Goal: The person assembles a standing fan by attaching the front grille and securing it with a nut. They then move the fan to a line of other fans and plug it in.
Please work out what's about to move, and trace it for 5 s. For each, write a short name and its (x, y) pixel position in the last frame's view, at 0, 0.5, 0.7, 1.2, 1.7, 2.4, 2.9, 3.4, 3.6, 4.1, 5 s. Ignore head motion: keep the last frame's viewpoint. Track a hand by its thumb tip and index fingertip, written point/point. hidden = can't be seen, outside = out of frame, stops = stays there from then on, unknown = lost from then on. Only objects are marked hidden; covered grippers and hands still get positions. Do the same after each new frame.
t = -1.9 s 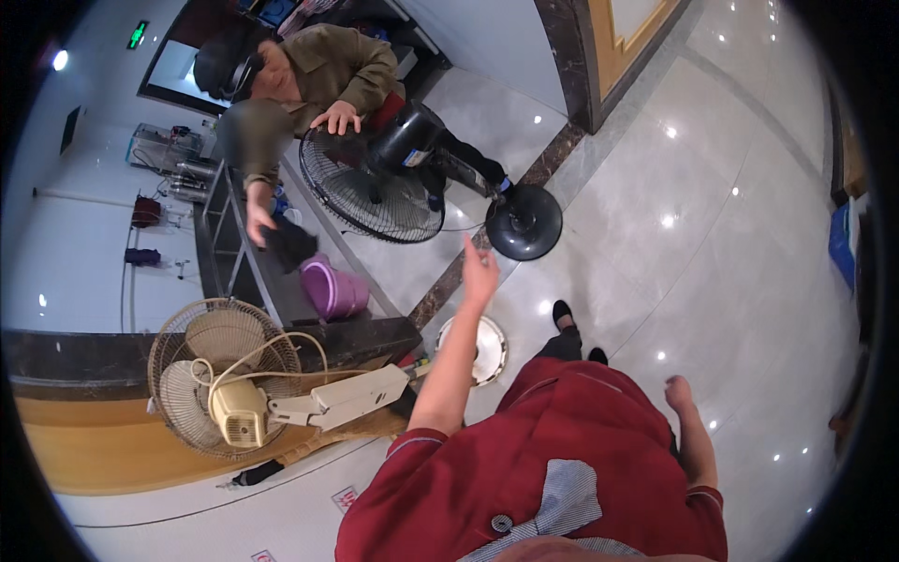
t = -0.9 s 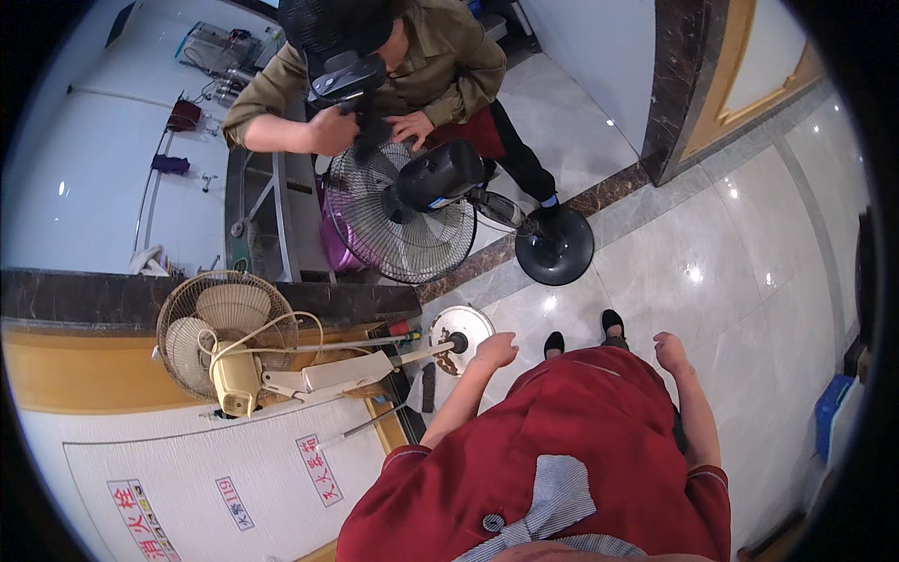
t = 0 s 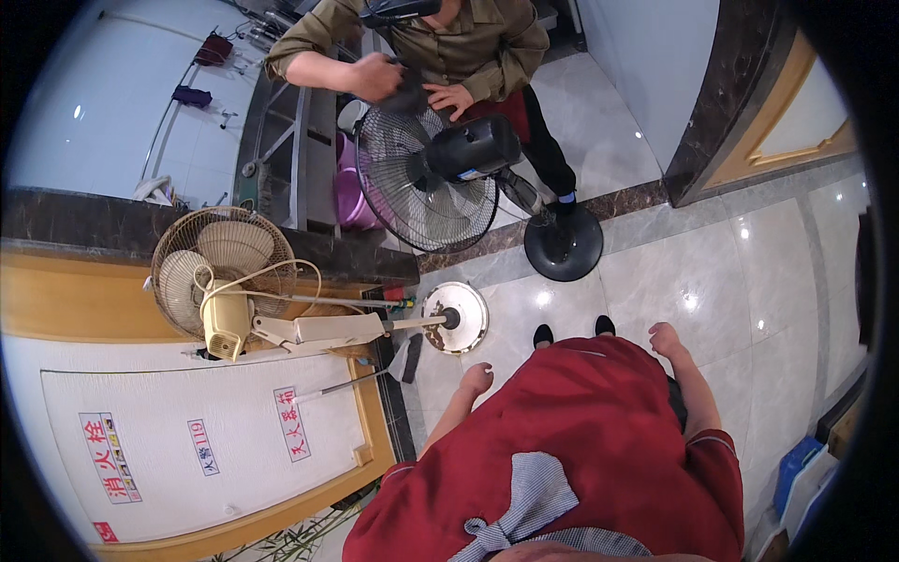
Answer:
left hand: (491, 375)/(490, 369) (485, 369)/(484, 364) (487, 365)/(487, 359) (486, 365)/(487, 360) (489, 367)/(489, 362) (491, 368)/(490, 362) (517, 379)/(518, 373) (543, 431)/(542, 429) (535, 416)/(536, 413) (552, 435)/(553, 431) (589, 392)/(583, 395)
right hand: (656, 340)/(649, 335) (656, 369)/(652, 360) (651, 369)/(649, 360) (651, 367)/(649, 357) (654, 362)/(650, 354) (654, 360)/(652, 351) (671, 355)/(669, 348) (670, 323)/(665, 318) (679, 332)/(673, 331) (700, 350)/(701, 343) (657, 247)/(663, 247)

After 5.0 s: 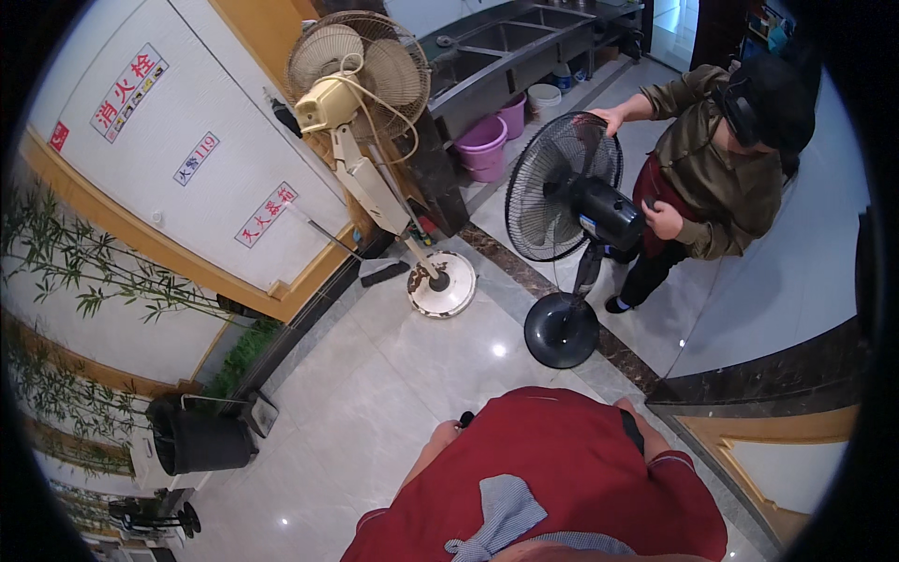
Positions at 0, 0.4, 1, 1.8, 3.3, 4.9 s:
cream pedestal fan: (341, 129) (341, 129) (341, 129) (341, 129) (341, 129) (362, 136)
left hand: (465, 429)/(459, 427) (461, 456)/(457, 454) (471, 462)/(466, 460) (464, 459)/(460, 456) (366, 324)/(367, 323) (366, 174)/(361, 156)
right hand: (608, 407)/(611, 412) (589, 390)/(591, 389) (591, 397)/(594, 396) (591, 395)/(595, 394) (423, 250)/(419, 245) (374, 209)/(396, 186)

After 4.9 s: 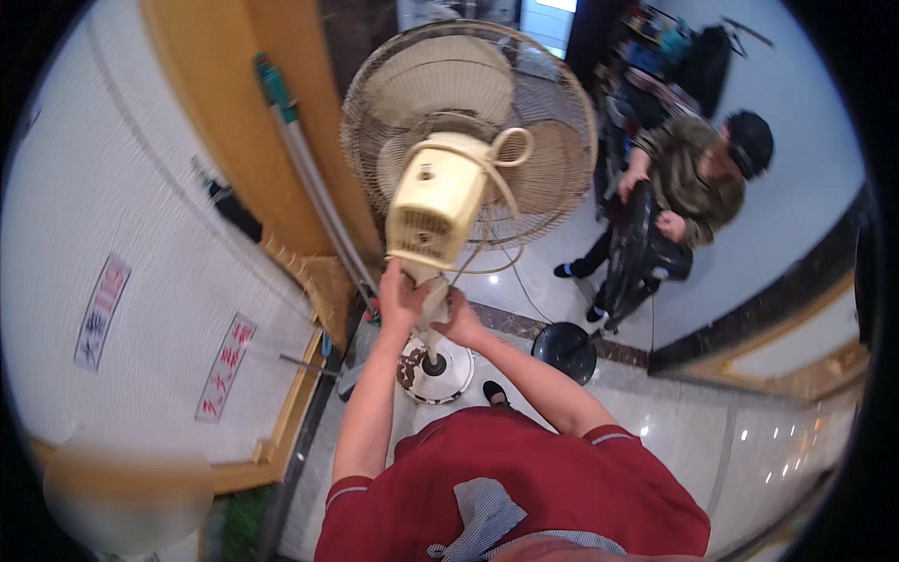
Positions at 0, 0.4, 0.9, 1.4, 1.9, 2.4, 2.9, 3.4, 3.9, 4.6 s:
cream pedestal fan: (433, 232) (427, 215) (439, 204) stops
silvery plastic tie strip: hidden (594, 236) (594, 236) (587, 247) (593, 258) (588, 260) (592, 264) (599, 252) (602, 244) (599, 255)
left hand: (431, 285)/(416, 261) (422, 283)/(402, 260) (404, 307)/(391, 285) (573, 269)/(585, 251) (579, 259)/(583, 254) (573, 270)/(576, 267) (582, 276)/(586, 270) (583, 254)/(592, 248) (593, 258)/(590, 254) (585, 260)/(591, 249)
right hand: (432, 326)/(446, 287) (481, 347)/(481, 328) (591, 258)/(590, 251) (588, 249)/(585, 254) (592, 260)/(590, 261) (591, 257)/(587, 258) (589, 259)/(586, 260) (596, 259)/(590, 259) (597, 256)/(593, 257) (595, 254)/(596, 241)

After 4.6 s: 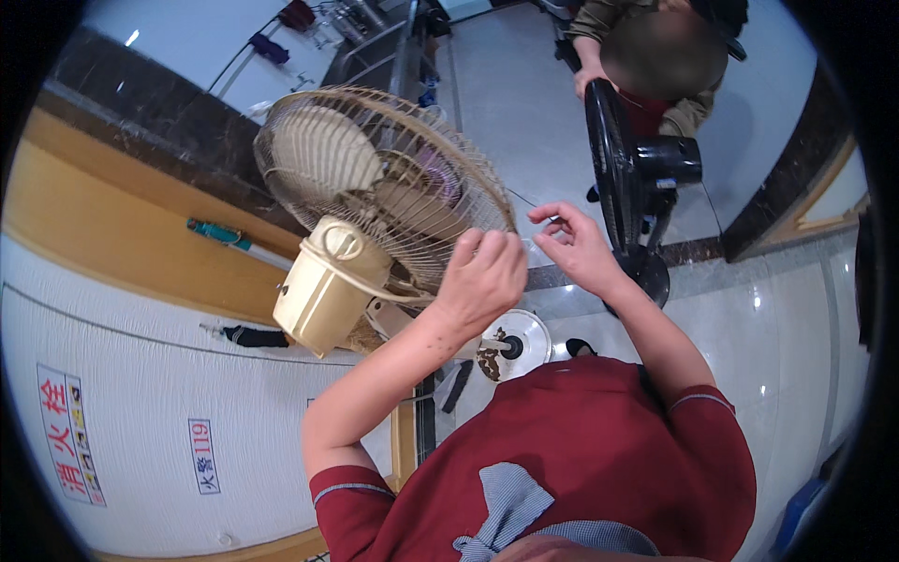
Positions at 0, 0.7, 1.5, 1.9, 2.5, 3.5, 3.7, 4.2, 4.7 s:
silvery plastic tie strip: (520, 256) (518, 275) (515, 265) (326, 311) (272, 235) (261, 134) (261, 116) (175, 112) hidden
white plastic tie strip: (261, 108) (261, 108) (261, 108) (261, 108) (260, 111) (305, 91) (304, 87) (251, 83) (284, 67)
left hand: (512, 265)/(513, 249) (495, 279)/(507, 275) (460, 276)/(452, 272) (297, 261)/(287, 257) (244, 172)/(250, 163) (300, 93)/(302, 105) (299, 90)/(303, 103) (212, 70)/(215, 81) (284, 63)/(267, 89)
right hand: (539, 236)/(535, 218) (525, 272)/(529, 264) (551, 227)/(545, 222) (478, 110)/(464, 104) (268, 109)/(282, 101) (298, 71)/(311, 76) (294, 70)/(305, 78) (292, 88)/(292, 95) (287, 67)/(293, 87)

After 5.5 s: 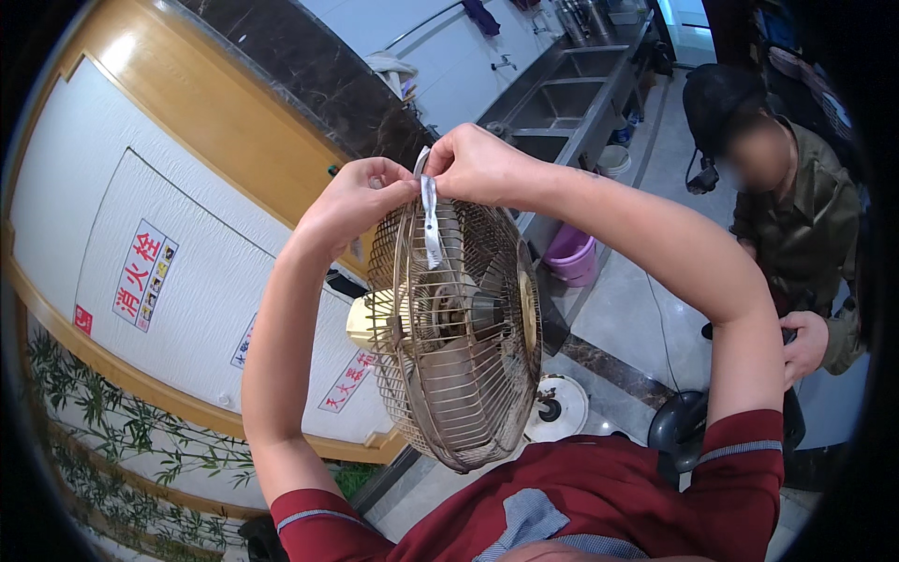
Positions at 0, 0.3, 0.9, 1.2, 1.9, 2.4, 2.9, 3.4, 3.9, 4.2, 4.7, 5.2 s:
beige wire front grille: (478, 326) (478, 326) (478, 326) (479, 303) (504, 304) (561, 332) (579, 308) (547, 279) (537, 261) (534, 262) (548, 277) (557, 283)
silvery plastic tie strip: hidden hidden (466, 454) (478, 458) (530, 465) (590, 475) (637, 425) (602, 426) (561, 460) (562, 471) (536, 466) (528, 487)
white plastic tie strip: (427, 204) (435, 196) (439, 196) (441, 198) (443, 171) (435, 205) stops
left hand: (416, 186)/(412, 188) (400, 204)/(391, 186) (467, 404)/(437, 382) (467, 395)/(456, 388) (506, 417)/(503, 411) (603, 439)/(597, 436) (646, 405)/(641, 399) (608, 418)/(608, 411) (571, 454)/(570, 447) (569, 466)/(568, 460) (547, 451)/(553, 447) (508, 466)/(523, 457)
right hand: (425, 192)/(441, 188) (421, 182)/(431, 183) (428, 181)/(434, 182) (438, 182)/(432, 178) (443, 158)/(438, 174) (511, 225)/(509, 231) (567, 257)/(542, 208) (590, 258)/(585, 229) (589, 221)/(583, 212) (585, 222)/(582, 202) (575, 340)/(575, 336) (538, 509)/(528, 493)

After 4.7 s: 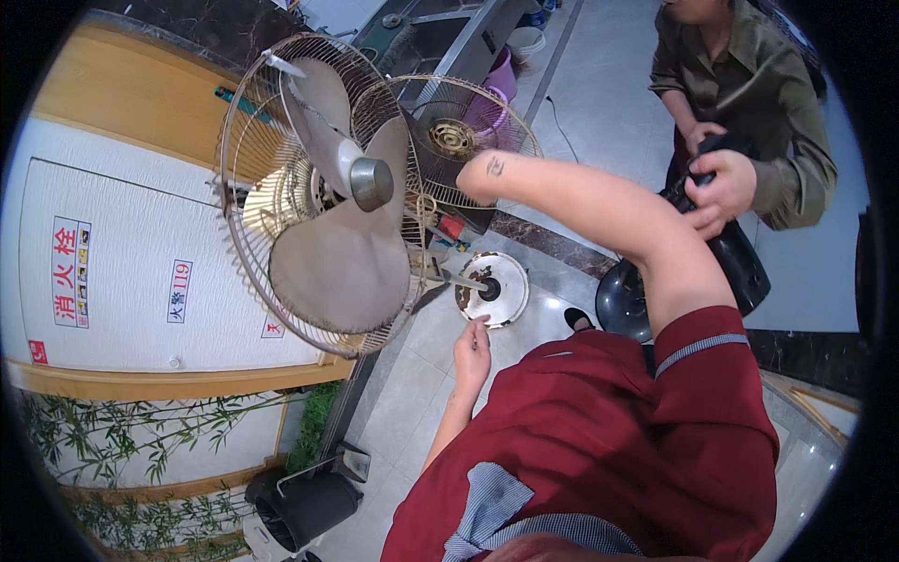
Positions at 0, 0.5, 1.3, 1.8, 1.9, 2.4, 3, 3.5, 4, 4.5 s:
silvery plastic tie strip: (475, 341) (471, 365) (522, 380) (542, 374) (543, 373) (553, 366) (552, 354) (555, 357) (564, 370) (577, 360)
left hand: (481, 323)/(488, 318) (443, 345)/(457, 333) (506, 386)/(523, 384) (537, 394)/(542, 392) (535, 390)/(540, 389) (536, 389)/(537, 387) (523, 377)/(526, 375) (554, 381)/(547, 364) (561, 378)/(564, 383) (568, 375)/(571, 378)
right hand: (487, 199)/(487, 196) (487, 388)/(473, 373) (535, 367)/(532, 374) (546, 347)/(546, 351) (551, 342)/(552, 346) (561, 337)/(560, 341) (581, 330)/(578, 334) (573, 340)/(571, 346) (568, 350)/(563, 359) (610, 312)/(604, 319)

